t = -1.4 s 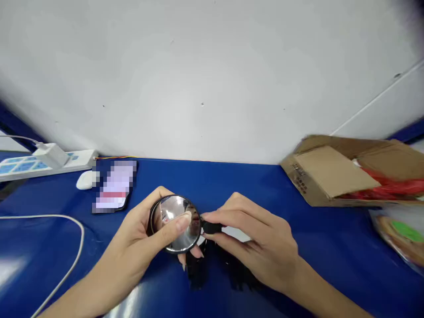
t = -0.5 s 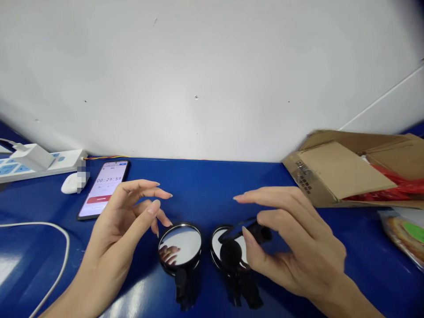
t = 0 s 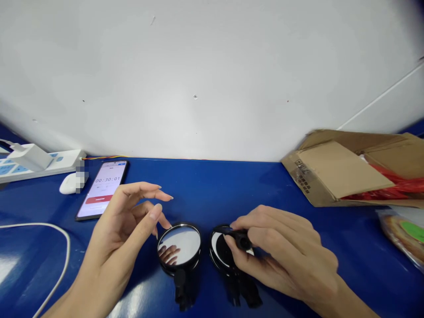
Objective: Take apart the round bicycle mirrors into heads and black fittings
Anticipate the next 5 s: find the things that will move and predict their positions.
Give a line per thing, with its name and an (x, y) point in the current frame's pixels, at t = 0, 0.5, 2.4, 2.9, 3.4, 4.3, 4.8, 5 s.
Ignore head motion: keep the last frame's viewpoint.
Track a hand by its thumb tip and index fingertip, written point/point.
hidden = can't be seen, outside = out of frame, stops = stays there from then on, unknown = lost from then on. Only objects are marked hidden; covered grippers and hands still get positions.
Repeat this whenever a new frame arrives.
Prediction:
right hand: (230, 224)/(249, 254) (217, 270)/(229, 256) (265, 255)/(256, 264) (208, 184)/(202, 188) unknown

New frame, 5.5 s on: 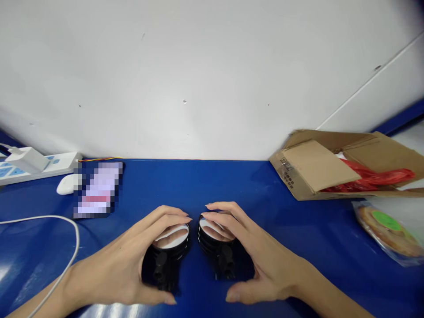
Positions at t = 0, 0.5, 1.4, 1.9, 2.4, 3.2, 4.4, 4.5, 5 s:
round black-rimmed mirror head: (170, 236) (170, 236) (170, 236) (170, 236) (170, 236) (170, 236) (145, 208) (143, 211) (129, 204)
black plastic mirror fitting: (160, 274) (160, 274) (160, 274) (160, 274) (160, 274) (160, 274) (158, 263) (160, 264) (166, 224)
left hand: (173, 298)/(192, 223) (164, 259)/(188, 214) (168, 293)/(188, 213) (161, 298)/(173, 196) (166, 286)/(176, 199) (166, 280)/(177, 200) (170, 251)/(132, 180) (169, 254)/(122, 180) (158, 234)/(79, 174)
right hand: (226, 311)/(204, 217) (235, 288)/(211, 210) (234, 266)/(213, 205) (247, 280)/(214, 199) (240, 299)/(202, 214) (239, 260)/(206, 212) (229, 211)/(217, 204) (211, 223)/(201, 214) (138, 228)/(152, 236)

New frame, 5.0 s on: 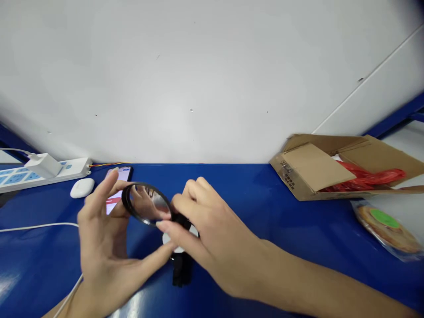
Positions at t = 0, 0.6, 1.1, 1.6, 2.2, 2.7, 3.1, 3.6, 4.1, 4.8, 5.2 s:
round black-rimmed mirror head: (147, 204) (153, 199) (159, 200) (146, 190) (157, 194) (186, 171) (190, 175) (188, 176) stops
black plastic mirror fitting: (182, 221) (181, 207) (191, 192) (231, 163) hidden hidden hidden hidden hidden (210, 184) (206, 197)
left hand: (175, 230)/(115, 174) (166, 201)/(157, 201) (174, 195)/(169, 194) (160, 184)/(152, 184) (169, 192)/(164, 196) (154, 187)/(157, 192) (156, 186)/(159, 199) (157, 188)/(165, 208) (153, 186)/(155, 205) (157, 189)/(157, 208) (157, 190)/(158, 209)
right hand: (160, 223)/(169, 233) (166, 218)/(172, 221) (170, 204)/(192, 213) (220, 157)/(227, 173) (166, 209)/(178, 206) (191, 176)/(194, 180) (192, 186)/(204, 191) (189, 189)/(205, 195) (189, 192)/(203, 197) (210, 190)/(209, 189) (205, 204)/(205, 200)

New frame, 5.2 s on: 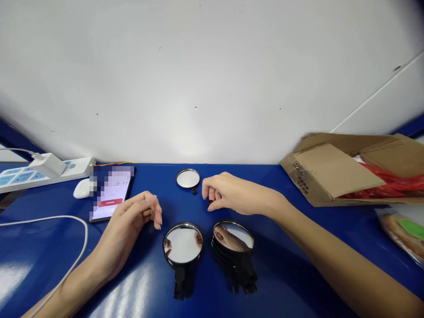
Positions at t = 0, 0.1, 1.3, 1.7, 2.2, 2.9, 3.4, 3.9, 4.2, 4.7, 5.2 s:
round black-rimmed mirror head: (183, 244) (183, 244) (183, 244) (183, 244) (182, 242) (178, 229) (171, 230) (157, 213) (153, 215) (154, 218) (158, 229)
black plastic mirror fitting: (179, 287) (179, 287) (179, 287) (179, 287) (178, 279) hidden hidden (175, 196) (178, 201) (186, 213) (199, 202)
left hand: (158, 195)/(158, 214) (158, 196)/(158, 214) (179, 303)/(190, 217) (181, 300)/(189, 215) (178, 293)/(188, 213) (172, 247)/(186, 200) (167, 231)/(169, 185) (144, 210)/(169, 206) (160, 207)/(171, 209) (172, 211)/(162, 213) (179, 227)/(166, 223)
right hand: (209, 209)/(210, 204) (208, 208)/(212, 205) (205, 187)/(185, 195) (204, 186)/(188, 197) (198, 191)/(188, 198) (196, 194)/(189, 202) (164, 240)/(162, 222) (162, 206)/(162, 206) (178, 207)/(163, 214) (170, 221)/(182, 208) (195, 226)/(197, 244)

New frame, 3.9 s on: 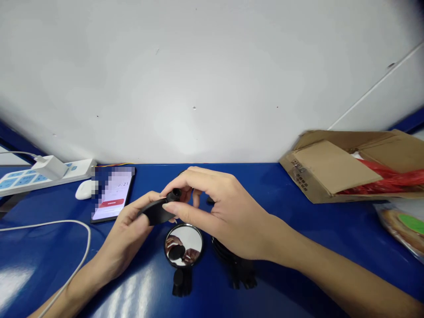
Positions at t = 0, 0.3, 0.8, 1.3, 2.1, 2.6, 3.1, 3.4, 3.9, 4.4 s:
round black-rimmed mirror head: (158, 211) (154, 213) (155, 216) (159, 227) (158, 223) (159, 225) (160, 225) (159, 224) (160, 223) (198, 162)
black plastic mirror fitting: (175, 194) (178, 199) (187, 211) (199, 200) (215, 187) (216, 188) (213, 195) stops
left hand: (146, 208)/(170, 204) (161, 206)/(171, 207) (172, 209)/(163, 212) (180, 225)/(167, 221) (183, 224)/(171, 216) (184, 224)/(172, 217) (183, 225)/(171, 218) (183, 221)/(171, 215) (184, 221)/(171, 216) (160, 196)/(167, 188)
right hand: (163, 204)/(163, 204) (179, 204)/(164, 211) (171, 219)/(182, 206) (196, 223)/(198, 241) (209, 193)/(211, 197) (209, 192)/(216, 192) (213, 189)/(217, 195) (206, 182)/(210, 189) (182, 230)/(191, 225) (209, 171)/(215, 176)

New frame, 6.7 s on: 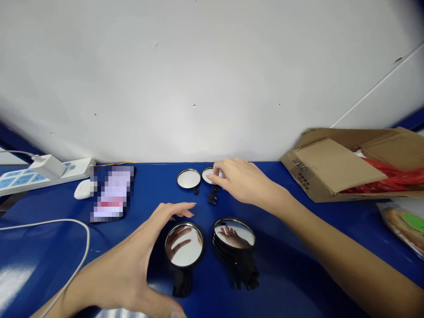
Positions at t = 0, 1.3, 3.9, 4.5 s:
round black-rimmed mirror head: (184, 245) (186, 245) (163, 245) (163, 201)
black plastic mirror fitting: (178, 287) (178, 289) (260, 259) (241, 200)
left hand: outside/(190, 208) (170, 297)/(200, 221) (170, 246)/(185, 243) (180, 203)/(166, 178)
right hand: (210, 174)/(219, 184) (242, 248)/(231, 252) (242, 240)/(242, 252) (226, 199)/(228, 201)

